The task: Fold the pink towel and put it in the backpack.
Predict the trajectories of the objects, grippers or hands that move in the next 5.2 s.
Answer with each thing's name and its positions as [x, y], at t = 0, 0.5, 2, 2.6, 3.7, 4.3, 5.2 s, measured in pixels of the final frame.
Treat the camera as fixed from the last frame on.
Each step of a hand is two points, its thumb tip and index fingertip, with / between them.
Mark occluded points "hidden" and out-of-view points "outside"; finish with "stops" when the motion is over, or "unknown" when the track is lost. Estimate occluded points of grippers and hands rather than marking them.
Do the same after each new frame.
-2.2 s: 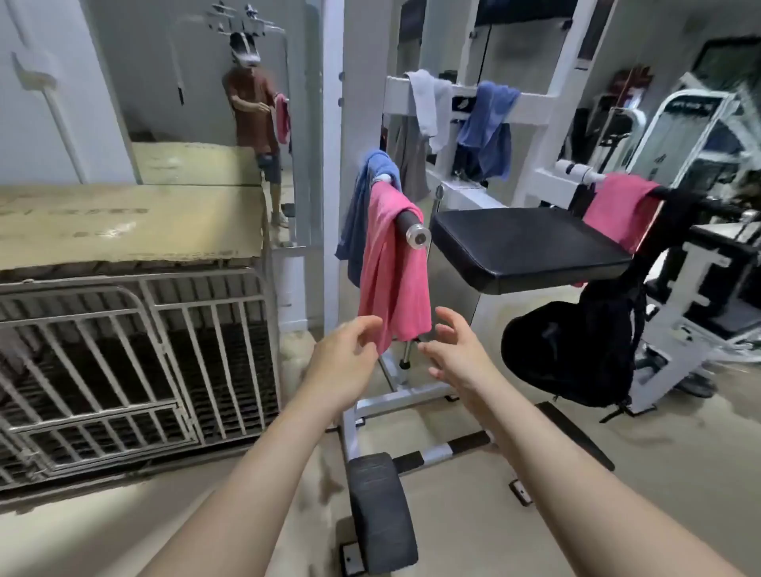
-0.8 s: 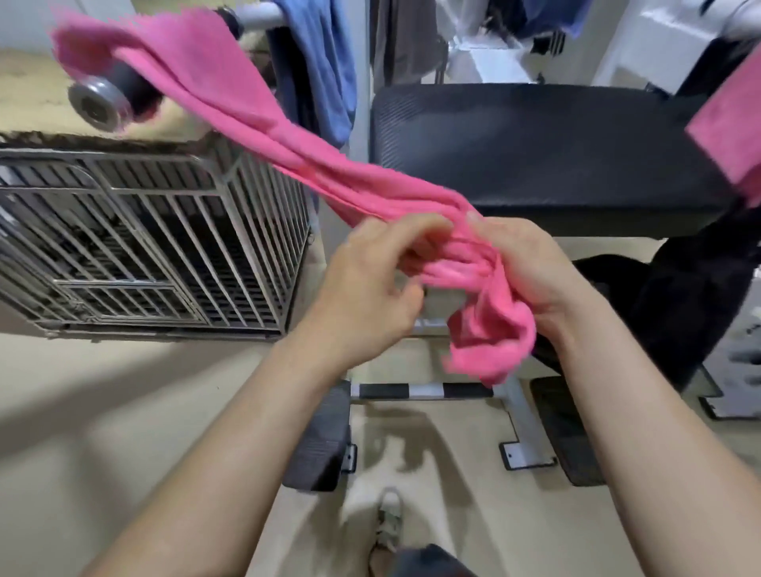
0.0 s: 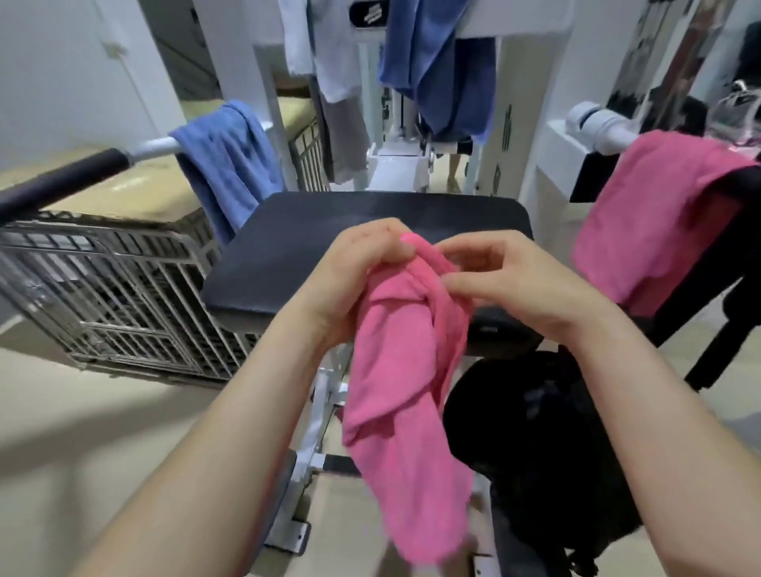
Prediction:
pink towel: [404, 387] [372, 221] [380, 253] [356, 271] [325, 257] [294, 234] [370, 245]
left hand: [412, 259]/[420, 264] [319, 201]/[324, 189] [339, 324]/[340, 295] [269, 232]/[277, 232] [216, 246]/[238, 253] [183, 263]/[202, 255] [244, 234]/[262, 202]
right hand: [433, 289]/[414, 268] [426, 80]/[404, 76] [530, 322]/[513, 314] [396, 247]/[387, 242] [283, 204]/[294, 188] [200, 313]/[213, 273] [270, 257]/[299, 231]

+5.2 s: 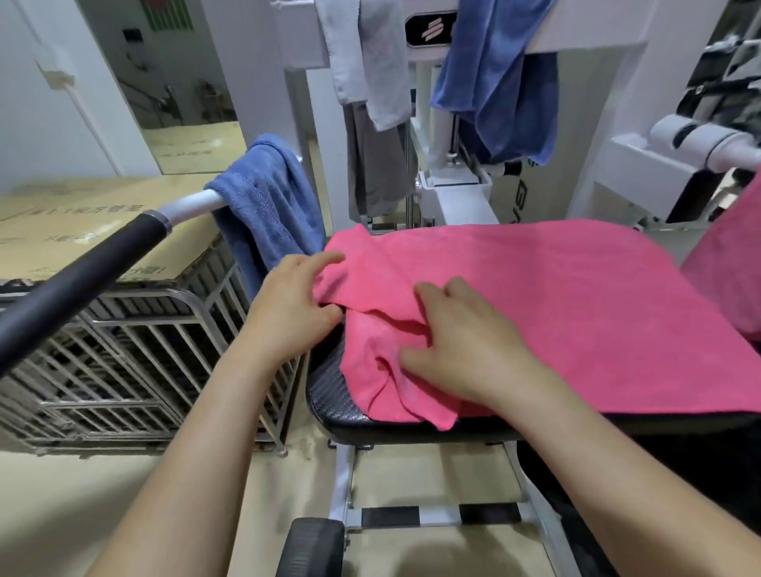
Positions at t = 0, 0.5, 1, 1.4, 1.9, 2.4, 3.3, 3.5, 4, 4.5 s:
pink towel: [535, 315] [470, 333] [479, 336] [494, 334] [585, 399] [722, 428] outside outside outside outside
left hand: [333, 308]/[347, 264] [276, 247]/[285, 250] [480, 197]/[482, 163] [589, 465]/[601, 376] [714, 443]/[721, 424] outside unknown
right hand: [396, 341]/[415, 299] [310, 339]/[313, 349] [545, 277]/[529, 257] [669, 368]/[678, 370] [727, 393]/[676, 389] outside outside outside outside outside

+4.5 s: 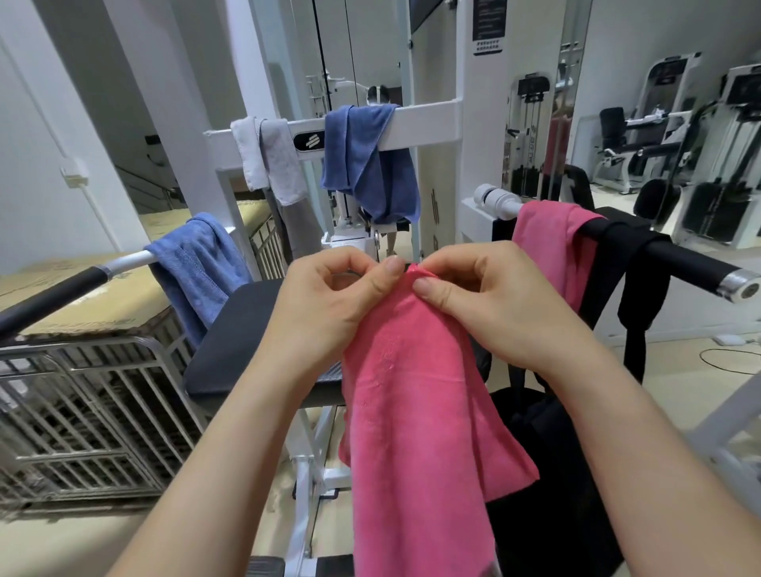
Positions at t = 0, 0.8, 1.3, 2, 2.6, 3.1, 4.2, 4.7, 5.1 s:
pink towel: [419, 422] [387, 391] [285, 357] [343, 335] [318, 309] [306, 303] [301, 312] [295, 316] [297, 323]
left hand: [410, 259]/[395, 287] [346, 274]/[350, 274] [208, 259]/[212, 273] [258, 254]/[261, 262] [269, 272]/[270, 259] [252, 318]/[259, 286] [232, 334]/[236, 325] [226, 345]/[221, 361] [216, 347]/[198, 347]
right hand: [412, 284]/[401, 285] [323, 259]/[318, 265] [342, 292]/[334, 293] [366, 245]/[379, 258] [282, 326]/[288, 299] [278, 356]/[284, 307] [315, 302]/[317, 316] [255, 383]/[240, 377] [401, 349]/[395, 330]

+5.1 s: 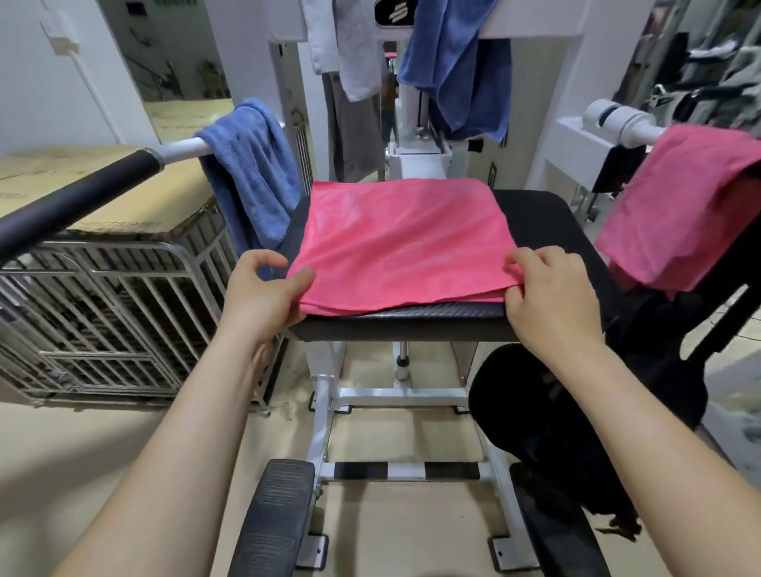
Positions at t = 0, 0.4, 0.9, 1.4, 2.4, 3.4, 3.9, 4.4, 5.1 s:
pink towel: [404, 247] [431, 284] [460, 305] [420, 235] [399, 247] [356, 256] [357, 270] [358, 213] [354, 222]
left hand: [310, 266]/[289, 263] [294, 348]/[319, 328] [301, 348]/[309, 337] [295, 189]/[313, 212] [332, 232]/[321, 233] [342, 331]/[346, 302] [323, 319]/[355, 293] [347, 196]/[346, 192] [331, 235]/[344, 214]
right hand: [522, 288]/[512, 266] [549, 351]/[534, 333] [592, 364]/[593, 345] [539, 170]/[538, 165] [477, 217]/[481, 211] [403, 310]/[394, 299] [420, 323]/[396, 297] [410, 206]/[394, 195] [418, 202]/[424, 189]

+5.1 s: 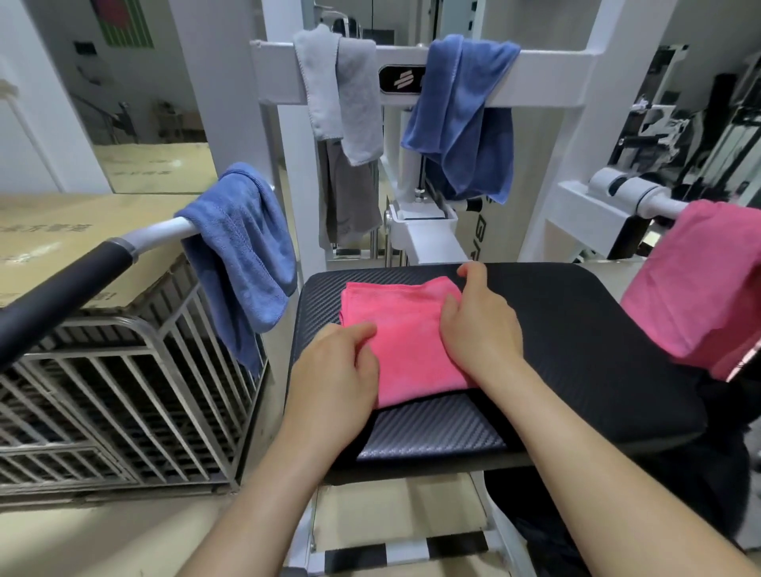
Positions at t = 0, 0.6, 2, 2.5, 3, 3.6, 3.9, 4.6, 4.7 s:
pink towel: [404, 339] [411, 354] [636, 383] [636, 383] [636, 383] [636, 383] [466, 378] outside outside
black backpack: [618, 494] [618, 494] outside outside outside outside stops
left hand: [363, 344]/[374, 312] [406, 317]/[397, 282] [748, 428]/[711, 391] outside outside [702, 432]/[718, 415] [499, 363]/[483, 321] outside outside
right hand: [456, 291]/[458, 274] [421, 320]/[422, 285] outside outside outside [692, 430]/[673, 399] [708, 424]/[674, 368] [712, 470]/[708, 457] [745, 485]/[736, 452]

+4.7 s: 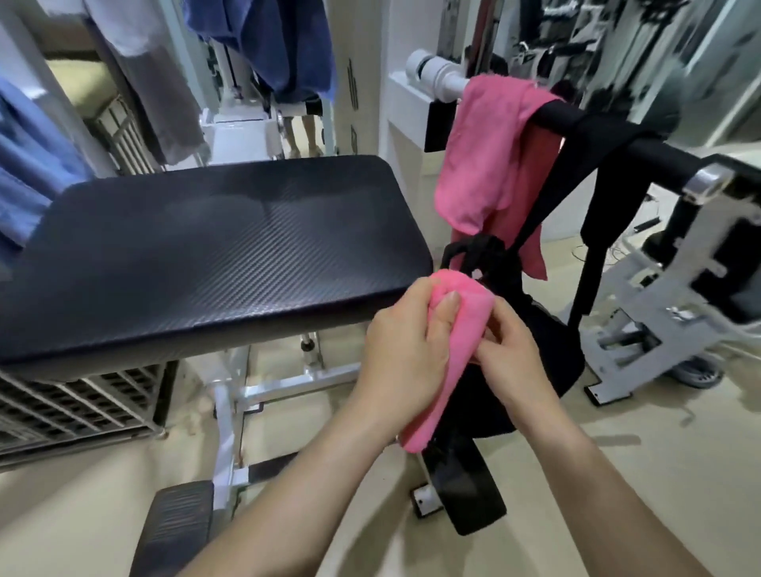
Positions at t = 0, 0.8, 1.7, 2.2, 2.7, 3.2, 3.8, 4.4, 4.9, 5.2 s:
pink towel: [454, 345] [564, 409] [699, 369] [663, 345] [595, 406] [465, 401] [531, 382] [535, 526] [461, 466] [440, 442]
black backpack: [523, 351] [630, 403] [736, 410] [685, 369] [615, 388] [498, 344] [499, 348] [521, 412] [528, 435] [522, 429]
left hand: [453, 294]/[455, 309] [520, 310]/[511, 291] [602, 248]/[585, 232] [605, 242]/[566, 227] [521, 269]/[525, 305] [389, 388]/[387, 390] [418, 398]/[407, 396] [511, 439]/[476, 445] [436, 493]/[429, 452] [408, 505]/[410, 468]
right hand: [458, 327]/[454, 301] [620, 346]/[572, 327] [636, 140]/[670, 146] [612, 149]/[599, 154] [532, 396]/[502, 324] [482, 378]/[464, 374] [538, 363]/[524, 352] [481, 472]/[456, 465] [438, 425]/[441, 411] [408, 486]/[402, 483]

